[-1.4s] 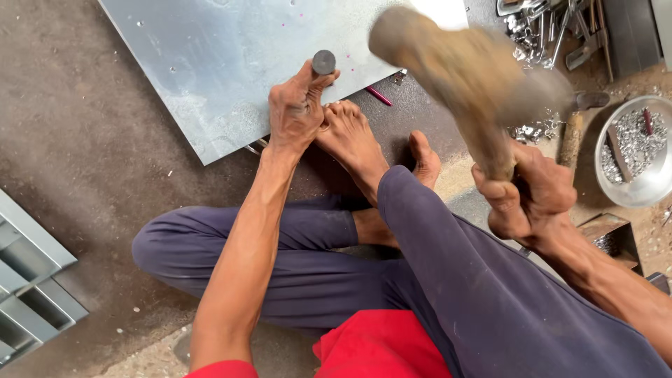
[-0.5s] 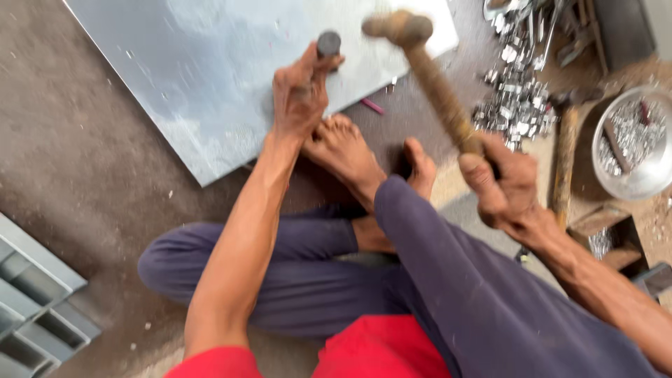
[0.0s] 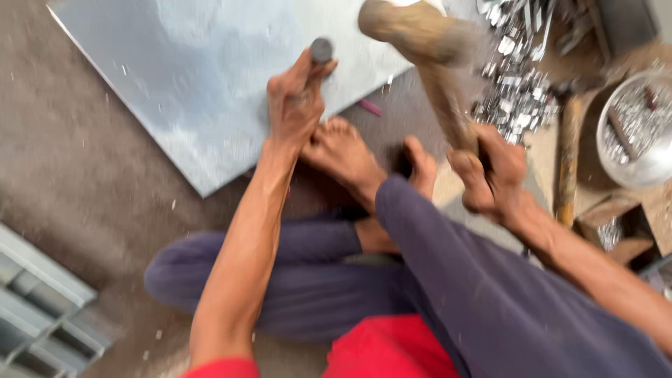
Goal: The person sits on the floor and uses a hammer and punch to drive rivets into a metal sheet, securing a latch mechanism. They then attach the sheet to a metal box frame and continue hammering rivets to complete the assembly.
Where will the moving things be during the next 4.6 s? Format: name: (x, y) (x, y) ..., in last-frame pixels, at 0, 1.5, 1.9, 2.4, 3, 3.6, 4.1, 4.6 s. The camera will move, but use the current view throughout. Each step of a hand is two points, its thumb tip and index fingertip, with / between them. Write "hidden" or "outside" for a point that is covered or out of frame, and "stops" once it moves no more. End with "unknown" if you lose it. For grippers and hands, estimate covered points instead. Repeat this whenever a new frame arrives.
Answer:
wooden-handled ball-peen hammer: (441, 89) outside (331, 80) (397, 14) (345, 53) (350, 48) (468, 138) (450, 138)
steel punch: (321, 54) (136, 174) (215, 49) (254, 42) (229, 39) (274, 31) (275, 168) (270, 166)
galvanized sheet-metal box lid: (231, 63) (212, 63) (201, 69) stops
left hand: (326, 63)/(324, 45) (148, 170)/(150, 161) (245, 55)/(246, 43) (276, 52)/(269, 36) (248, 34)/(258, 30) (288, 45)/(283, 33) (280, 167)/(279, 160) (265, 156)/(234, 149)
right hand: (452, 146)/(445, 126) (441, 40)/(461, 52) (376, 123)/(372, 101) (421, 106)/(422, 81) (398, 115)/(399, 97) (405, 104)/(404, 86) (495, 165)/(494, 146) (410, 63)/(403, 47)

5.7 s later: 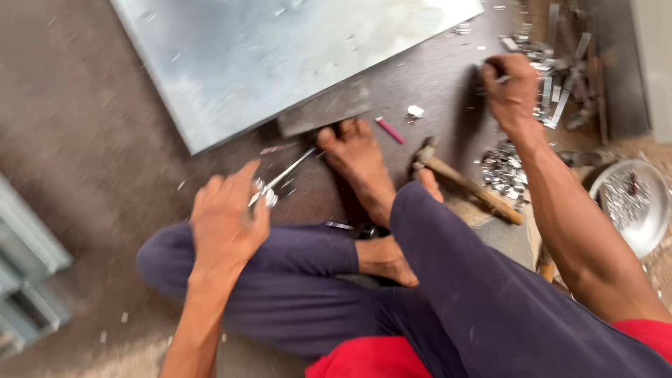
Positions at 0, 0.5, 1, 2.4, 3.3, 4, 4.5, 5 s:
galvanized sheet-metal box lid: (278, 42) (278, 42) (278, 42) (278, 42) (278, 42) outside (263, 21) outside
rectangular steel anvil block: (326, 108) (326, 108) (326, 108) (326, 108) (326, 108) hidden hidden (296, 79)
small shiny latch bracket: (262, 194) (315, 130) (335, 135) (353, 114) (323, 66) hidden hidden hidden
left hand: (251, 204)/(245, 167) (322, 150)/(320, 140) (339, 158)/(335, 142) (335, 126)/(335, 111) (312, 73)/(308, 61) (320, 127)/(338, 55) (313, 73)/(321, 74) (215, 17)/(246, 24)
right hand: (487, 64)/(486, 62) (355, 145)/(350, 137) (352, 149)/(349, 141) (361, 99)/(362, 84) (336, 53)/(329, 42) outside (346, 42)/(321, 57) (297, 105)/(317, 60)

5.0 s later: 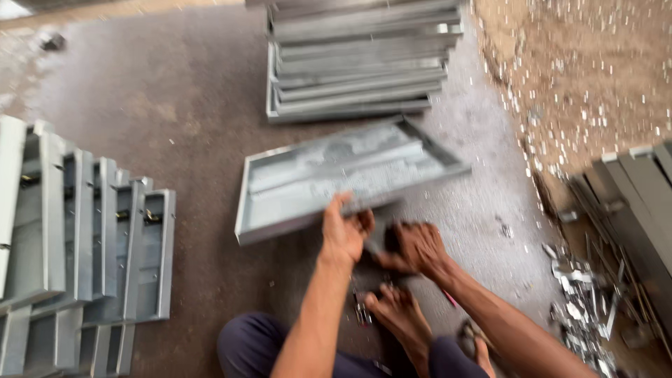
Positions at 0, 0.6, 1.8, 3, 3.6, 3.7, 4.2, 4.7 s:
wooden-handled ball-peen hammer: (470, 336) (470, 336) (404, 257) (435, 191) (439, 241) (535, 225) (433, 260) (516, 298)
galvanized sheet-metal box lid: (346, 176) (348, 204) (351, 210) (373, 194) (386, 189) (386, 193) (388, 190) (394, 177)
rectangular steel anvil block: (380, 239) hidden hidden (396, 238) stops
left hand: (346, 195)/(361, 202) (375, 266)/(373, 268) (376, 254)/(368, 245) (394, 244)/(390, 244) (381, 251)/(365, 236) (382, 252)/(366, 238) (379, 250)/(365, 235) (462, 294)/(477, 291)
right hand: (376, 257)/(396, 232) (432, 248)/(432, 255) (439, 317)/(440, 309) (435, 243)/(453, 233) (468, 302)/(474, 312) (477, 315)/(477, 316) (468, 327)/(473, 325) (543, 340)/(552, 337)

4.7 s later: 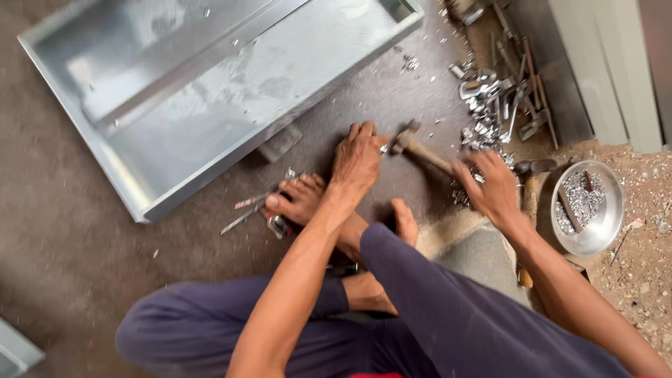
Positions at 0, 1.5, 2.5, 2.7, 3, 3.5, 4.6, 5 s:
wooden-handled ball-peen hammer: (436, 161) (441, 174) stops
galvanized sheet-metal box lid: (215, 68) (215, 68) (215, 68) (215, 68) (215, 68) (215, 68) outside outside
small shiny latch bracket: (383, 149) (343, 140) (332, 139) (330, 137) (330, 137) (334, 149) outside outside
left hand: (374, 150)/(388, 140) (343, 149)/(341, 146) (329, 149)/(330, 142) (328, 146)/(330, 141) (330, 153)/(335, 149) (328, 157)/(329, 150) outside outside
right hand: (456, 165)/(463, 157) (401, 43)/(402, 40) (358, 129)/(353, 120) (353, 148)/(346, 139) (345, 151)/(345, 140) (344, 150)/(340, 142) outside outside

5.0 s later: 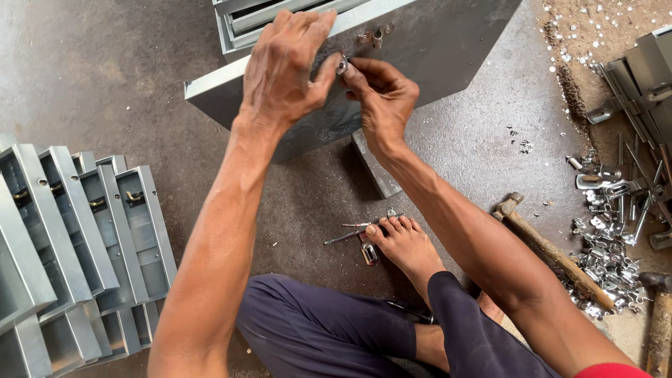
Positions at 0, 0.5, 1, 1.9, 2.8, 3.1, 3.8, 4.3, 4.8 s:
wooden-handled ball-peen hammer: (551, 252) (551, 252) (551, 252) (551, 252) (541, 243) (447, 210) (610, 260) (462, 214) (524, 233)
galvanized sheet-metal box lid: (362, 68) (363, 69) (395, 136) (378, 137) (394, 140) (398, 151) (397, 162) (393, 143) (408, 121)
rectangular steel anvil block: (378, 170) hidden hidden hidden hidden hidden hidden hidden (419, 180)
left hand: (335, 59)/(330, 12) (339, 67)/(332, 25) (376, 176)/(381, 163) (398, 217)/(390, 203) (399, 212)/(387, 201) (401, 214)/(380, 198) (399, 213)/(377, 199) (399, 214)/(379, 199) (374, 158)/(381, 152)
right hand: (348, 72)/(353, 63) (346, 85)/(347, 80) (429, 147)/(410, 160) (449, 187)/(462, 183) (575, 283)/(573, 268) (485, 248)/(481, 254) (466, 241)/(474, 255) (484, 244)/(487, 249) (404, 183)/(407, 159)

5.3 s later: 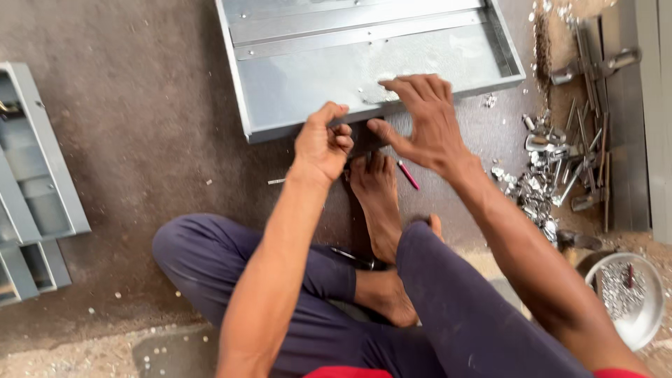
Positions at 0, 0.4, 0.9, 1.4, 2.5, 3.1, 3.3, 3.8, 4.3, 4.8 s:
wooden-handled ball-peen hammer: (472, 188) (471, 189) (469, 190) (396, 151) (463, 168) hidden hidden hidden (482, 208) (482, 208)
steel punch: (277, 182) (277, 182) (277, 182) (277, 182) (277, 182) (273, 183) (273, 183) (229, 171) (315, 123) (300, 115)
galvanized sheet-metal box lid: (368, 42) (374, 51) (377, 64) (378, 71) (374, 61) (380, 76) (380, 70) (380, 102) (385, 78) (385, 78)
small shiny latch bracket: hidden hidden hidden hidden hidden hidden (272, 19) (290, 71) (298, 73) (298, 73)
small shiny latch bracket: hidden hidden hidden hidden hidden (282, 42) (288, 46) (306, 100) (313, 104) (313, 104)
chrome latch hasp with red patch: hidden (317, 197) (317, 197) (317, 197) (317, 197) (317, 197) (317, 197) (349, 163) (386, 124) (384, 115)
left hand: (341, 104)/(339, 107) (248, 102)/(245, 108) (293, 111)/(274, 110) (296, 111)/(274, 109) (365, 141)/(342, 105) (252, 73)/(271, 107) (322, 192)/(325, 190) (227, 181)/(227, 181) (383, 122)/(392, 110) (373, 132)/(379, 103)
right hand: (372, 130)/(380, 95) (388, 136)/(385, 116) (482, 222)/(490, 220) (433, 191)/(436, 204) (479, 201)/(493, 201) (368, 164)/(358, 157) (368, 134)/(350, 131) (450, 210)/(440, 210) (493, 114)/(497, 110) (483, 91)/(487, 89)

